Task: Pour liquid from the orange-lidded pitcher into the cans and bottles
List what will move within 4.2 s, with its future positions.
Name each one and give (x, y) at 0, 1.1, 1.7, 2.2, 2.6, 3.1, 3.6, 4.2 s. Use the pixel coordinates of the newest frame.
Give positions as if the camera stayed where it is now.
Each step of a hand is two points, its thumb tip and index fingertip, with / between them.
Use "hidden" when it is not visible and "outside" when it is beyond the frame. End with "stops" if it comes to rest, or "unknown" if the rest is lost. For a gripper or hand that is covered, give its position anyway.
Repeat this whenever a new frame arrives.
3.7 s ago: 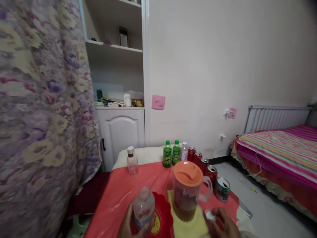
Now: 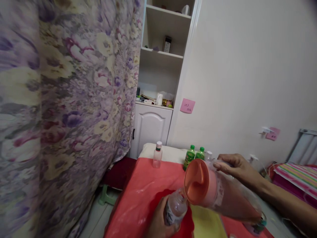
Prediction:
orange-lidded pitcher: (220, 192) (224, 191) (225, 190) (226, 191) (227, 191) (227, 191) (227, 192) (218, 196)

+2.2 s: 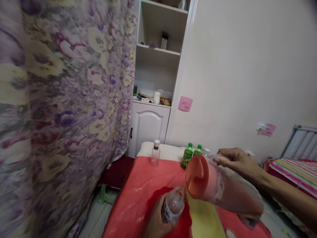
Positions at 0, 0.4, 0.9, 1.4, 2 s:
orange-lidded pitcher: (222, 188) (223, 188) (223, 188) (223, 189) (214, 193)
left hand: (180, 223)/(176, 195) (181, 222)/(175, 194) (181, 222)/(175, 194) (179, 224)/(175, 196) (174, 225)/(174, 193)
right hand: (212, 158)/(225, 168) (213, 158)/(225, 168) (213, 158)/(225, 168) (211, 158)/(223, 168) (210, 162)/(220, 173)

